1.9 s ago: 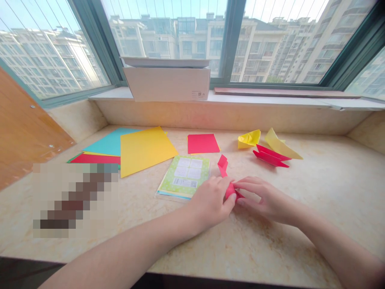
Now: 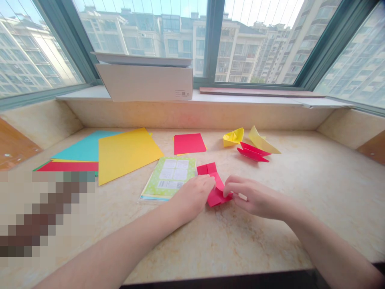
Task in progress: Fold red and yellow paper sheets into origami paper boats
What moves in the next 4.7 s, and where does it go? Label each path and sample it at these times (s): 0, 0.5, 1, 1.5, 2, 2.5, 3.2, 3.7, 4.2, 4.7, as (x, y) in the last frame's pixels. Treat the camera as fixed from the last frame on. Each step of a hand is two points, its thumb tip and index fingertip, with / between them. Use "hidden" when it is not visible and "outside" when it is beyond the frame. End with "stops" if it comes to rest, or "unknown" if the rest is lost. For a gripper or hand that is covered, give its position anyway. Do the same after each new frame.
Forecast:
left hand: (209, 191)/(215, 194) (217, 203)/(228, 203) (203, 200)/(209, 202) (211, 203)/(218, 192) (211, 195)/(222, 193) (209, 193)/(221, 189) (209, 196)/(224, 190) (209, 195)/(223, 190) (210, 194)/(225, 190) (209, 190)/(223, 190)
right hand: (235, 198)/(228, 202) (242, 196)/(233, 201) (234, 203)/(232, 202) (228, 196)/(229, 199) (229, 194)/(229, 202) (230, 186)/(231, 192) (228, 183)/(227, 185) (227, 183)/(229, 185) (228, 200)/(230, 204) (217, 205)/(218, 203)

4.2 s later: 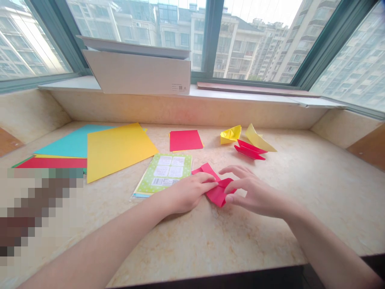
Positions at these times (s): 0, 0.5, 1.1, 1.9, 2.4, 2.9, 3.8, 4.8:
left hand: (206, 192)/(221, 188) (205, 188)/(219, 188) (205, 181)/(215, 181) (209, 192)/(211, 191) (207, 192)/(212, 192) unknown
right hand: (225, 198)/(227, 202) (213, 203)/(214, 201) (214, 203)/(209, 198) (215, 203)/(210, 199) (212, 203)/(207, 203) (215, 202)/(212, 201) (228, 190)/(223, 190) (221, 186)/(217, 186)

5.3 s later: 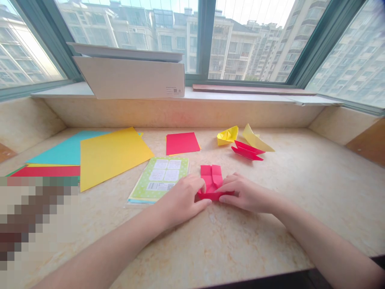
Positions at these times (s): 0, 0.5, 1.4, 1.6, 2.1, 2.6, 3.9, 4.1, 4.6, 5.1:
red origami paper being folded: (212, 184) (212, 184) (211, 182) (210, 181) (212, 180) (211, 178) (216, 199) (219, 189) (214, 169) (209, 173)
left hand: (208, 201)/(203, 198) (203, 201)/(201, 201) (202, 191)/(208, 187) (201, 188)/(208, 190) (210, 198)/(215, 201) unknown
right hand: (220, 199)/(216, 202) (225, 202)/(230, 202) (220, 191)/(221, 192) (221, 190)/(222, 192) (225, 187)/(226, 188) (222, 191)/(219, 195) (217, 195)/(217, 196) (217, 190)/(218, 191) (226, 186)/(218, 190) (220, 173)/(223, 156)

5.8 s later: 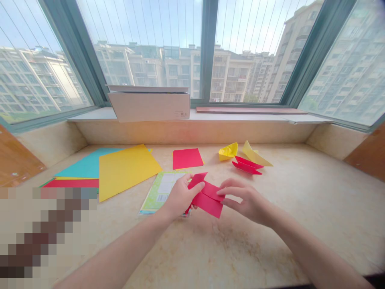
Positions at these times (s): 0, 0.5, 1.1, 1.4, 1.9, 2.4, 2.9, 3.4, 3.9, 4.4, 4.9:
red origami paper being folded: (206, 196) (207, 205) (210, 202) (214, 205) (211, 208) (210, 207) (211, 207) (212, 207) (211, 207) (210, 206) (208, 211)
left hand: (206, 182)/(202, 181) (204, 190)/(202, 192) (205, 197)/(208, 204) (210, 206)/(211, 206) (203, 196)/(208, 198) (200, 196)/(206, 200) (204, 201)/(208, 204) unknown
right hand: (223, 201)/(217, 197) (217, 203)/(220, 208) (219, 192)/(218, 199) (220, 189)/(217, 193) (217, 192)/(216, 197) (216, 190)/(216, 196) (213, 189)/(212, 193) (224, 207)/(228, 209) (222, 212)/(224, 215) (217, 222)/(212, 226) (219, 226)/(210, 229)

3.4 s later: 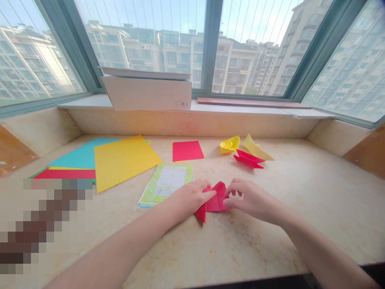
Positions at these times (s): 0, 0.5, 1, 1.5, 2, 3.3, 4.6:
red origami paper being folded: (212, 200) (212, 200) (211, 199) (208, 203) (206, 204) stops
right hand: (225, 199)/(228, 202) (223, 205)/(225, 208) (218, 215)/(213, 219) (220, 218)/(211, 222) (218, 216)/(203, 208) (220, 225)/(209, 223) (221, 225)/(208, 222)

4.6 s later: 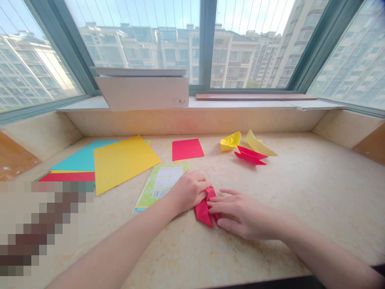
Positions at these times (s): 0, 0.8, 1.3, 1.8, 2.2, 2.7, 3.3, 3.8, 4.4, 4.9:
red origami paper being folded: (206, 206) (205, 204) (204, 202) (205, 205) (207, 207) (208, 209) (205, 206) (205, 199) (208, 187) (214, 177)
left hand: (207, 191)/(209, 192) (197, 184)/(206, 182) (196, 180)/(205, 180) unknown
right hand: (221, 225)/(208, 222) (222, 226)/(206, 220) (219, 225)/(202, 219) (219, 225)/(206, 220) (222, 216)/(215, 217) (219, 225)/(211, 224) (218, 221)/(211, 224) (219, 211)/(210, 205) (221, 180)/(217, 187) (220, 178)/(214, 173)

